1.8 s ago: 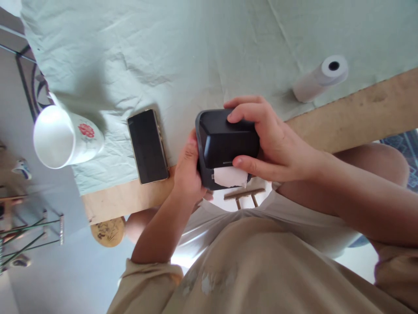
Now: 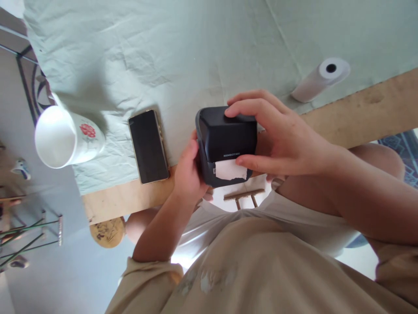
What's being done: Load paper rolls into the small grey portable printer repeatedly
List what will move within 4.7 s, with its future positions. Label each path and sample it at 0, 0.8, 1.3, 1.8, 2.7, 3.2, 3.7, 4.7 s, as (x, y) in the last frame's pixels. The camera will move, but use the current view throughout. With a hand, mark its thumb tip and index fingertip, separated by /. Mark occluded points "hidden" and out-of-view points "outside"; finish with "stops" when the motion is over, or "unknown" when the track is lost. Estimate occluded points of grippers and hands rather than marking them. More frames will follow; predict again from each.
thick white paper roll with narrow core: (321, 80) (321, 80) (321, 80) (321, 80) (337, 87) (262, 138) (276, 126) (312, 94)
thin white paper roll with wide core: (231, 170) (231, 172) (232, 140) (232, 141) (234, 142) (238, 145) (248, 138) (272, 123)
left hand: (195, 132)/(207, 134) (193, 132)/(203, 136) (213, 141)/(215, 131) stops
right hand: (236, 165)/(227, 116) (237, 164)/(228, 114) (263, 121)/(285, 109) (304, 96)/(305, 62) (287, 104)/(310, 68) (248, 141)/(241, 131) unknown

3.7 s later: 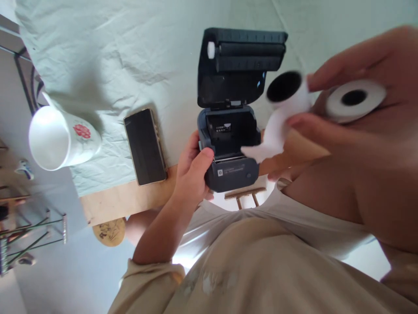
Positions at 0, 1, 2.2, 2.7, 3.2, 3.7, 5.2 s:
thick white paper roll with narrow core: (278, 125) (318, 89) (239, 137) (240, 142) (228, 142) (225, 142) (238, 171)
thin white paper roll with wide core: (246, 141) (267, 132) stops
left hand: (215, 140)/(215, 131) (209, 139)/(212, 135) (215, 143)/(218, 131) (216, 143)/(219, 134) (210, 146)/(215, 133) (226, 155)/(211, 125) (232, 156)/(209, 123)

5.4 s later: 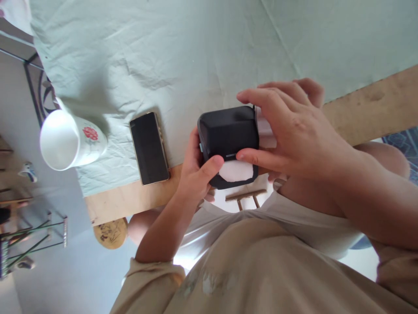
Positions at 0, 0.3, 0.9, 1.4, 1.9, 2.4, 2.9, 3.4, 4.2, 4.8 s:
small dark grey portable printer: (229, 147) (227, 147) (228, 146) (228, 147) (227, 147) (227, 146) (228, 146) (231, 147) (233, 146) (237, 151)
thick white paper roll with narrow core: (236, 169) (234, 169) (235, 169) (235, 169) (234, 169) (232, 169) (230, 169) (233, 168) (233, 144) (244, 149)
right hand: (237, 158)/(236, 101) (235, 154)/(233, 107) (235, 153)/(232, 111) (237, 152)/(231, 111) (236, 153)/(230, 112) (237, 156)/(226, 107) (234, 161)/(225, 108) (238, 161)/(230, 107) (247, 136)/(245, 137) (252, 150)/(250, 138)

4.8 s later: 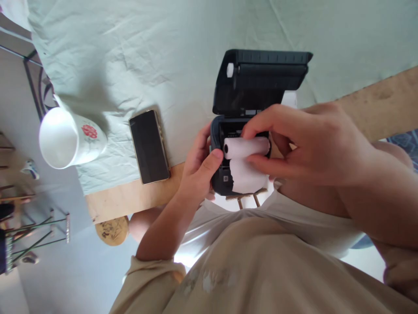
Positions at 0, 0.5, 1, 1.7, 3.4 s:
thick white paper roll with narrow core: (246, 148) (311, 98) (316, 110) (253, 147) (288, 122)
right hand: (254, 149)/(253, 137) (300, 106)/(293, 78) (299, 94)/(288, 93) (242, 153)/(236, 136) (278, 137)/(252, 98)

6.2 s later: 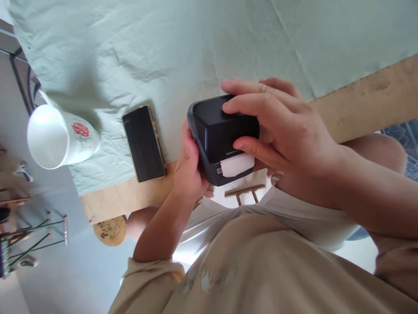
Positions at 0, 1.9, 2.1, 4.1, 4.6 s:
thick white paper roll with narrow core: (237, 165) (358, 68) hidden hidden (331, 71)
thin white paper roll with wide core: hidden (274, 106) (274, 106) (297, 96) (243, 137)
left hand: (184, 130)/(206, 117) (210, 136)/(214, 122) (214, 138)/(216, 123) unknown
right hand: (235, 143)/(225, 110) (341, 92)/(336, 20) unknown

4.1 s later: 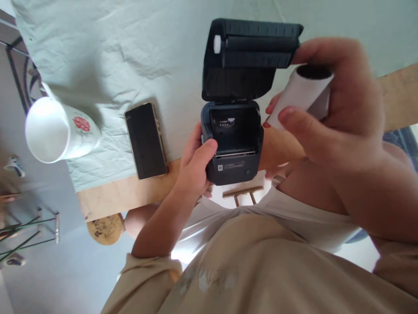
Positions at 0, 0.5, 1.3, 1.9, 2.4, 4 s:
thin white paper roll with wide core: (302, 98) (248, 136) (236, 147) (234, 142) (239, 166) (232, 170)
right hand: (272, 120)/(280, 64) (250, 138)/(261, 139) (244, 166)/(249, 162) (276, 126)/(292, 60) (275, 124)/(264, 92) (231, 166)/(218, 112)

